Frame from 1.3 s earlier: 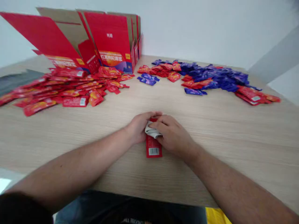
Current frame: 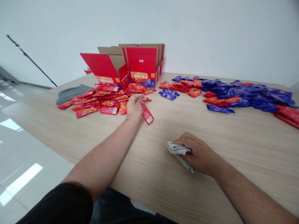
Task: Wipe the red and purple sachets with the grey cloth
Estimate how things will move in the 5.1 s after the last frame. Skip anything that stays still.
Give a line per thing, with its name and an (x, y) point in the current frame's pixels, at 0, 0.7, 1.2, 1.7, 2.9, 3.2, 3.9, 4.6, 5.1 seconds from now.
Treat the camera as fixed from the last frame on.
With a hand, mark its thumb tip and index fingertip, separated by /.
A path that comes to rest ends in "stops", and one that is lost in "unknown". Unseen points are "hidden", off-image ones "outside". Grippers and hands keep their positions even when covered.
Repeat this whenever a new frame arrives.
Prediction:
grey cloth: (179, 151) (179, 151) (179, 150) (178, 149) (186, 145) stops
red sachet: (147, 114) (145, 109) (144, 109) (136, 109) stops
small bunch of purple sachets: (169, 94) (169, 94) (169, 94) (169, 94) (169, 94) (164, 93) (190, 104) (216, 107) (225, 98)
left hand: (139, 101)/(141, 95) (145, 111)/(147, 109) (143, 111)/(144, 107) (157, 116)/(159, 115) (161, 119)/(163, 120) stops
right hand: (178, 152)/(172, 146) (177, 152)/(172, 146) (177, 152)/(171, 146) (175, 149)/(172, 143) (169, 104)/(170, 95) (163, 97)/(166, 90) (191, 112)/(191, 105) (209, 109)/(209, 104) (185, 81)/(188, 77)

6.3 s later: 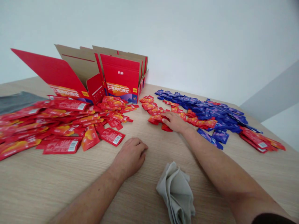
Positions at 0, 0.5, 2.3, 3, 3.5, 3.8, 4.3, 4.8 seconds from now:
bunch of red sachets: (164, 121) (163, 143) (163, 143) (163, 143) (163, 143) (173, 155) (175, 160) (175, 160)
small bunch of red sachets: (150, 106) (149, 107) hidden (153, 122) hidden hidden hidden hidden
red sachet: (147, 100) (147, 100) (147, 100) (147, 104) (157, 120) (163, 130) stops
right hand: (162, 119)/(161, 116) (150, 103)/(151, 96) unknown

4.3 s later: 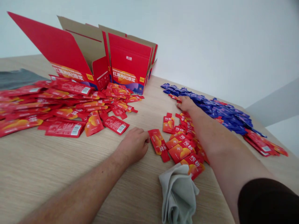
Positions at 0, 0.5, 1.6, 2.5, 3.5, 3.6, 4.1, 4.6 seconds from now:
red sachet: (175, 98) (176, 104) (174, 116) stops
few red sachets: (217, 123) (217, 123) (203, 120) (206, 131) hidden hidden hidden hidden
red sachet: hidden hidden (204, 112) (204, 112) (186, 113) (184, 116) (186, 124) (187, 132)
right hand: (176, 104)/(177, 100) (177, 112)/(177, 108) (200, 121)/(202, 117) (193, 121)/(190, 120) (183, 113)/(184, 110) (181, 116)/(181, 113) (182, 135)/(177, 128) (209, 135)/(204, 130)

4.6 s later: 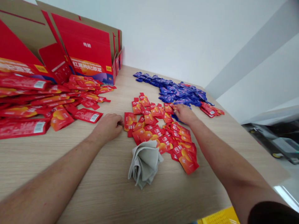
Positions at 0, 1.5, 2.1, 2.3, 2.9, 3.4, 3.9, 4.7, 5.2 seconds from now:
grey cloth: (145, 163) (145, 163) (147, 161) (147, 164) (148, 161) (153, 168) (164, 139) (157, 133) (167, 130)
left hand: (120, 126)/(122, 127) (119, 125)/(122, 124) (136, 160)/(143, 154) (125, 172)/(139, 172) (139, 164)/(140, 151) (145, 168)/(149, 153) (166, 137)/(162, 121) (149, 130)/(145, 117) (167, 153)/(162, 129)
right hand: (174, 111)/(172, 109) (192, 147)/(189, 136) (186, 183)/(182, 173) (185, 183)/(181, 172) (185, 186)/(181, 174) (189, 184)/(187, 168) (170, 132)/(166, 117) (164, 127)/(162, 128) (163, 140)/(158, 124)

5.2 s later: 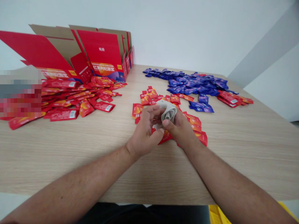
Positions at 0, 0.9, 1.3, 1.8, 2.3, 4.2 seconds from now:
grey cloth: (167, 112) (186, 104) (194, 100) (152, 135) (153, 132) (153, 136)
red sachet: hidden (159, 122) (152, 121) (145, 116) (150, 113) (117, 93)
left hand: (166, 131)/(161, 109) (167, 141)/(165, 134) (160, 120)/(157, 114) (143, 109)/(159, 114) (149, 113)/(161, 117) (119, 99)/(122, 94)
right hand: (161, 118)/(159, 107) (185, 101)/(184, 99) (191, 102)/(193, 93) (154, 135)/(145, 129) (159, 130)/(149, 124) (157, 136)/(149, 130)

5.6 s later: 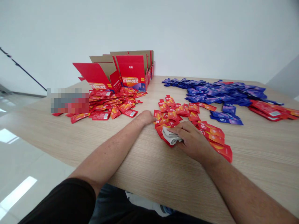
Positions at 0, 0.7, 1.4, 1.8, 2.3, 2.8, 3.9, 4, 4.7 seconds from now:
grey cloth: (171, 136) (172, 139) (168, 142) (184, 135) (161, 151) (160, 154) (173, 132) (174, 130) (163, 146)
red sachet: (158, 116) (164, 122) (160, 120) (157, 124) (158, 125) (158, 126) (159, 131) (161, 133) (160, 126)
left hand: (156, 120)/(151, 121) (165, 125)/(165, 128) (158, 112)/(174, 119) (153, 112)/(168, 115) (157, 115)/(172, 118) (154, 113)/(170, 118) (164, 122)/(171, 121) (166, 124)/(174, 123) (161, 121)/(172, 120)
right hand: (174, 137)/(167, 130) (174, 141)/(165, 135) (168, 133)/(165, 134) (181, 131)/(178, 128) (165, 147)/(159, 143) (162, 152)/(156, 147) (176, 134)/(170, 125) (177, 133)/(171, 123) (167, 146)/(161, 141)

